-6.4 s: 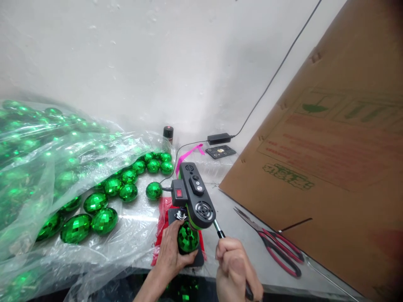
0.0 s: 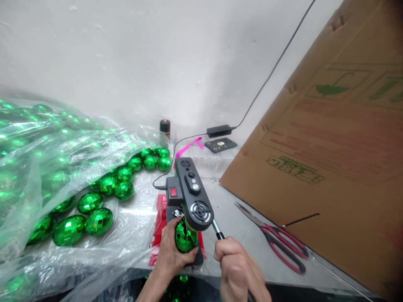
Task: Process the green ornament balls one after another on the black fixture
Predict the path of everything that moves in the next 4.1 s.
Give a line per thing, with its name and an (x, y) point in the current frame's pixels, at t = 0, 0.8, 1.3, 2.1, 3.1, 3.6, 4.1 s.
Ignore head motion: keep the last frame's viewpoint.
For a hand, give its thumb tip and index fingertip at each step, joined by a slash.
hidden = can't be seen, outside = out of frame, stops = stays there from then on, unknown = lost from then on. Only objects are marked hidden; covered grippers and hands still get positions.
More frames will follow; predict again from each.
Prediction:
green faceted ornament ball: (99, 221) (99, 221) (99, 221) (99, 221) (100, 220) (135, 212) (145, 207)
metal press lever with black grip: (232, 262) (231, 263) (230, 266) (218, 266) hidden hidden (231, 258)
left hand: (189, 245)/(180, 219) (190, 244)/(180, 219) (189, 244)/(179, 219) (190, 244)/(180, 219) (102, 219)/(92, 214) (131, 212)/(126, 201) (146, 202)/(143, 195)
right hand: (234, 261)/(220, 280) (233, 258)/(219, 286) (233, 258)/(218, 284) (221, 266)/(204, 276) unknown

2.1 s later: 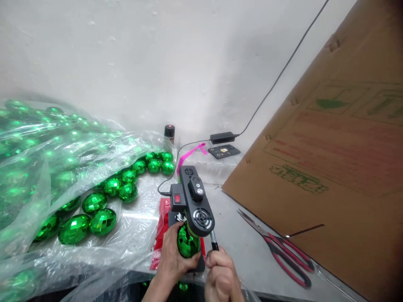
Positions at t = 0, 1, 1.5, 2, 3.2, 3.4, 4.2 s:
green faceted ornament ball: (103, 222) (104, 220) (138, 214) (149, 209) (188, 238) stops
metal press lever with black grip: (222, 272) hidden hidden (236, 262) (246, 267) (242, 265) (235, 270)
left hand: (191, 249)/(182, 223) (106, 219)/(96, 214) (134, 214)/(129, 202) (150, 204)/(146, 197) (190, 250)/(179, 222) stops

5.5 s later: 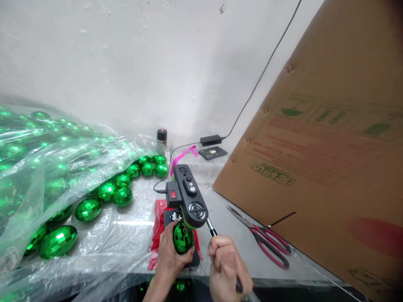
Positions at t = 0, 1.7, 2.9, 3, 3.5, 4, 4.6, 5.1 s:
green faceted ornament ball: (123, 196) (128, 197) (178, 237) (178, 236) (182, 238) stops
metal press lever with black grip: (225, 258) (224, 248) (230, 247) (231, 247) (230, 248) (226, 254) stops
left hand: (185, 245)/(176, 223) (137, 198)/(128, 187) (179, 247)/(172, 222) (178, 247)/(170, 222) (186, 248)/(175, 223) stops
right hand: (227, 249)/(215, 272) (221, 240)/(216, 265) (224, 234)/(220, 259) (224, 233)/(220, 259) (226, 235)/(222, 261) (224, 248)/(216, 271) stops

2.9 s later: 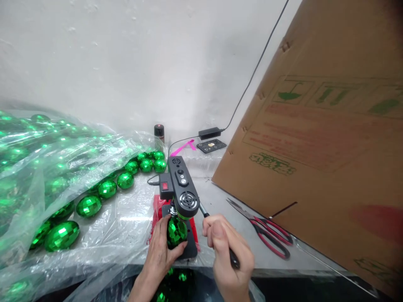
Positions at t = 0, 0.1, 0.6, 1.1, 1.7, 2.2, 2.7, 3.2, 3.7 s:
metal press lever with black grip: (219, 236) (220, 236) (220, 237) (218, 244) stops
left hand: (178, 240)/(171, 216) (177, 240)/(170, 215) (185, 241)/(174, 217) stops
right hand: (214, 223)/(209, 248) (214, 223)/(209, 248) (216, 225)/(211, 250) (216, 238)/(207, 261) stops

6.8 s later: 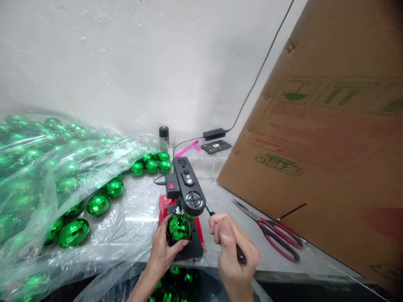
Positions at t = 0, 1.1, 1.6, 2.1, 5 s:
green faceted ornament ball: (115, 189) (115, 189) (115, 189) (115, 189) (141, 207)
metal press lever with black grip: (225, 233) (225, 239) (222, 241) hidden (222, 236)
left hand: (183, 238)/(172, 215) (190, 241)/(178, 217) (191, 242)/(179, 218) (190, 243)/(180, 217) (136, 201)/(139, 198)
right hand: (221, 220)/(211, 243) (223, 231)/(215, 255) (225, 235)/(214, 258) unknown

